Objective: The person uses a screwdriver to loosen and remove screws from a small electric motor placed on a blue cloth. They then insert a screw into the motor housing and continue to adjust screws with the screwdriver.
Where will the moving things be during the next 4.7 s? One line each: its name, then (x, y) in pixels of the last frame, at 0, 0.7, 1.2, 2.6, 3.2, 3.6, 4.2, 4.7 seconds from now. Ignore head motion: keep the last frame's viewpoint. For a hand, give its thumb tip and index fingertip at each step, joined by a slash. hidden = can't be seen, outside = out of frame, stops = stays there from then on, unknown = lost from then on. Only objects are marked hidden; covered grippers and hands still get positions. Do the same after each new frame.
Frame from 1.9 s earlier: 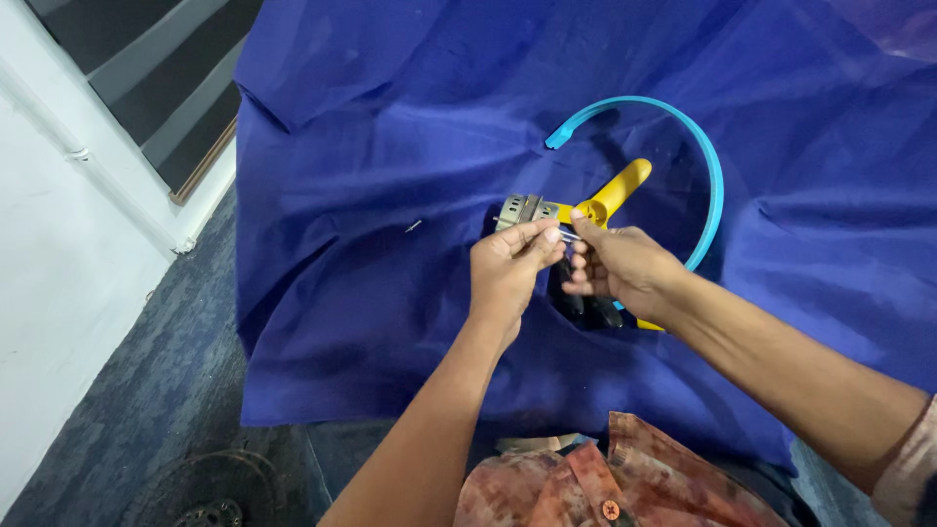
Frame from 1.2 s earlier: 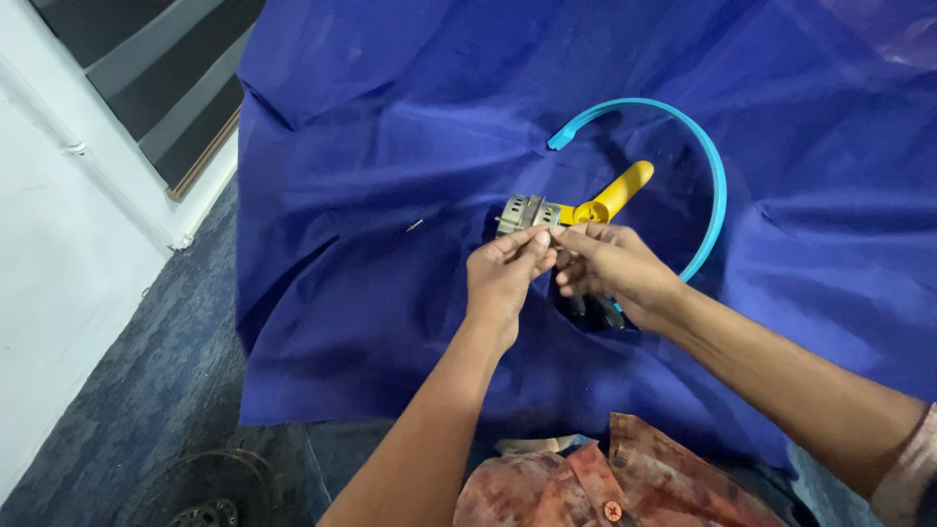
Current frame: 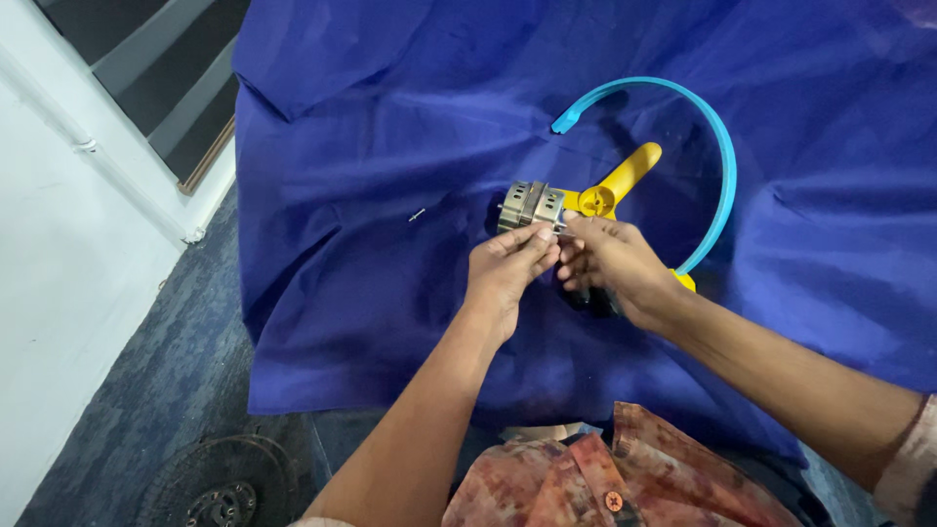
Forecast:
small silver screw: (417, 214) (417, 214) (417, 214) (417, 214) (417, 214) (411, 216) (478, 220) (556, 224)
small silver screw: (561, 236) (563, 241) (569, 241) (558, 241) (563, 245) (562, 232) (568, 217) (569, 214)
left hand: (547, 232)/(552, 227) (549, 236)/(553, 229) (553, 244)/(559, 237) (546, 236)/(541, 218) (560, 246)/(554, 221) (405, 220)/(391, 208) (530, 212)/(528, 205) (565, 232)/(558, 208)
right hand: (577, 221)/(568, 247) (571, 213)/(572, 264) (589, 208)/(573, 262) (571, 224)/(563, 250) (568, 226)/(579, 264) (562, 237)/(564, 266) (575, 216)/(565, 217) (578, 213)/(565, 237)

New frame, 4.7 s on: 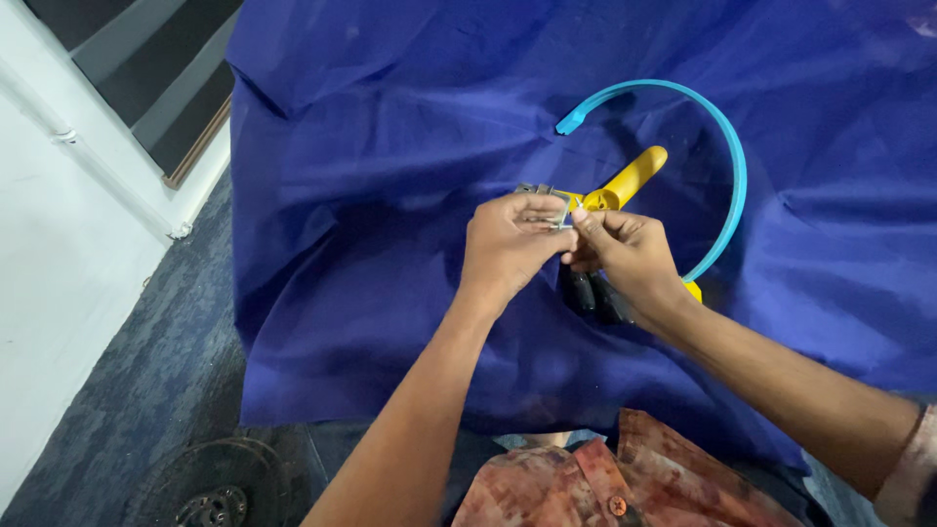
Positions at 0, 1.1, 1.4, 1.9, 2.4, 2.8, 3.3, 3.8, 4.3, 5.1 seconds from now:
small silver screw: (559, 224) (563, 213) (560, 209) (558, 204) (559, 204) (559, 202) (556, 203) (555, 216) (468, 228) (461, 212)
left hand: (567, 232)/(561, 207) (563, 221)/(562, 196) (557, 216)/(555, 195) (559, 205)/(555, 191) (562, 211)/(544, 180) (559, 207)/(542, 181) (555, 210)/(539, 185) (548, 220)/(537, 196) (443, 210)/(435, 202) (466, 215)/(457, 211)
right hand: (581, 213)/(567, 237) (578, 218)/(563, 238) (576, 216)/(559, 242) (582, 209)/(561, 239) (584, 214)/(566, 230) (582, 213)/(563, 226) (576, 214)/(557, 235) (568, 219)/(551, 242) (557, 248)/(543, 262) (570, 253)/(553, 266)

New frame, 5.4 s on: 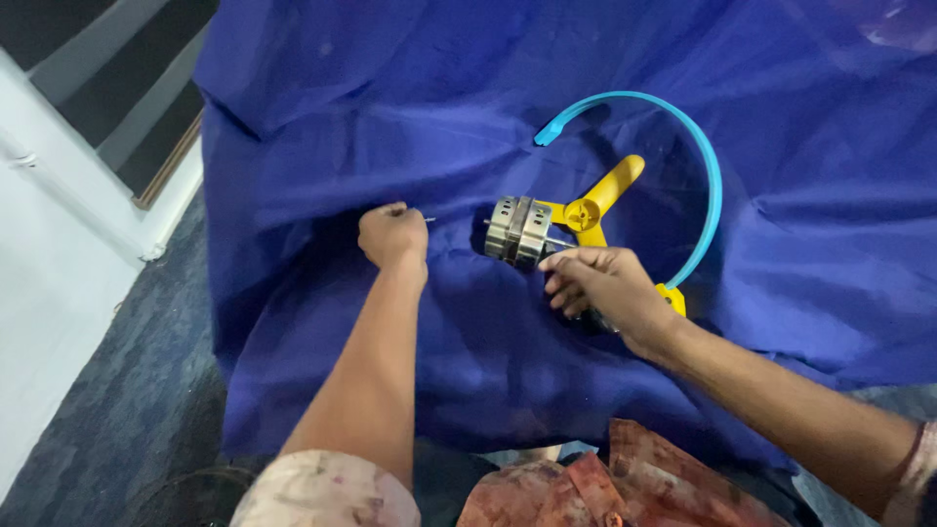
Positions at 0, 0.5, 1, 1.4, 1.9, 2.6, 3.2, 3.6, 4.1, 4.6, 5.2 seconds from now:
small metal electric motor: (518, 231) (516, 224) (504, 224) (480, 246) (455, 243) (478, 249) (473, 243) (464, 240) stops
black-handled screwdriver: (561, 300) (561, 300) (561, 300) (561, 300) (546, 262) (571, 244) (545, 250) (540, 263) (542, 264) (541, 273) (537, 276)
left hand: (406, 212)/(403, 204) (497, 253)/(491, 228) (493, 240)/(469, 200) (486, 240)/(436, 228) (472, 250)/(428, 226) (475, 267)/(439, 242) (491, 246)/(452, 214) (477, 247)/(439, 230) (479, 251)/(440, 236) stops
right hand: (560, 261)/(543, 275) (528, 261)/(560, 182) (513, 223)/(518, 223) (541, 231)/(558, 214) (540, 275)/(555, 290) (576, 235)/(568, 258) (559, 257)/(568, 276) (556, 278)/(560, 271) (558, 283)/(561, 261) (555, 294)/(561, 282) (552, 298)/(559, 287)

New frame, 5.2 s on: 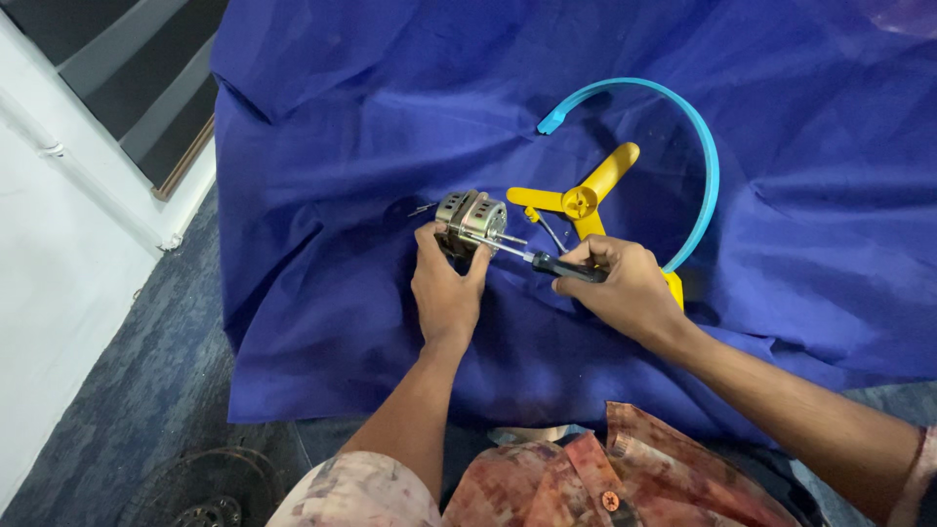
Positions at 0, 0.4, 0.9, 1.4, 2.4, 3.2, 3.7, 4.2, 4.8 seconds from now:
black-handled screwdriver: (542, 262) (546, 259) (542, 258) (542, 257) (546, 263) (547, 252) (543, 244) stops
right hand: (559, 286)/(565, 276) (561, 278)/(565, 278) (562, 258)/(572, 276) (562, 257)/(570, 277) (562, 257)/(543, 287) (560, 251)/(564, 264) (552, 239)/(559, 221) (553, 242)/(559, 220) (561, 243)/(563, 232)

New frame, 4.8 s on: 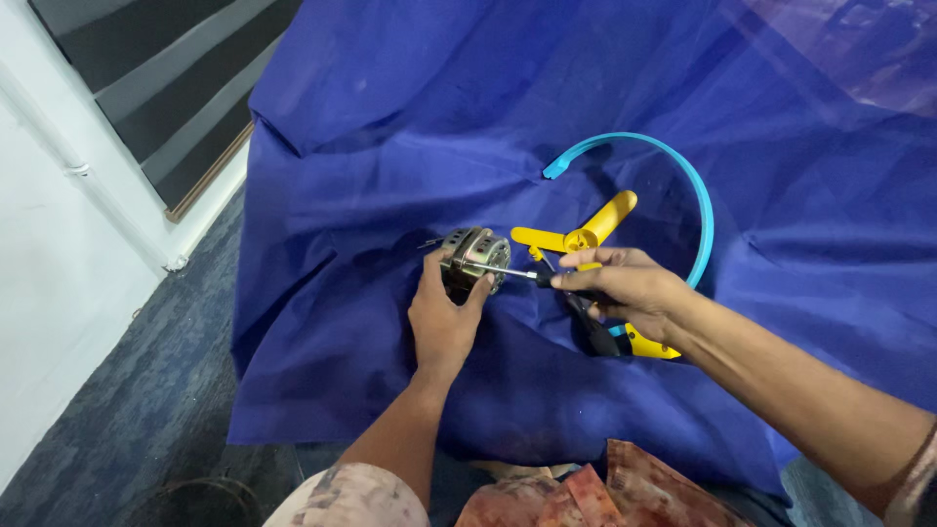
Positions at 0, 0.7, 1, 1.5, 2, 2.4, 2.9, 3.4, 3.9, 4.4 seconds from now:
right hand: (560, 279)/(562, 269) (564, 272)/(561, 287) (556, 290)/(558, 269) (559, 281)/(558, 273) (554, 277)/(555, 271) (564, 271)/(555, 277) (557, 273)/(555, 273) (559, 277)/(557, 265) (560, 278)/(558, 289) (571, 274)/(561, 287)

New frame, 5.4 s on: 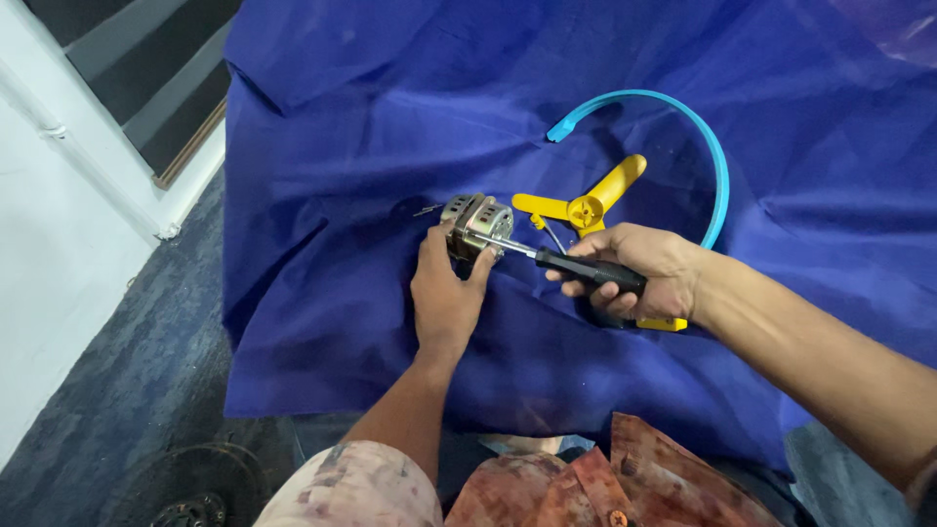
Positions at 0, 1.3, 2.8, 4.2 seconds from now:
right hand: (575, 255)/(564, 278) (563, 233)/(556, 260) (582, 233)/(569, 257) (560, 259)/(569, 214)

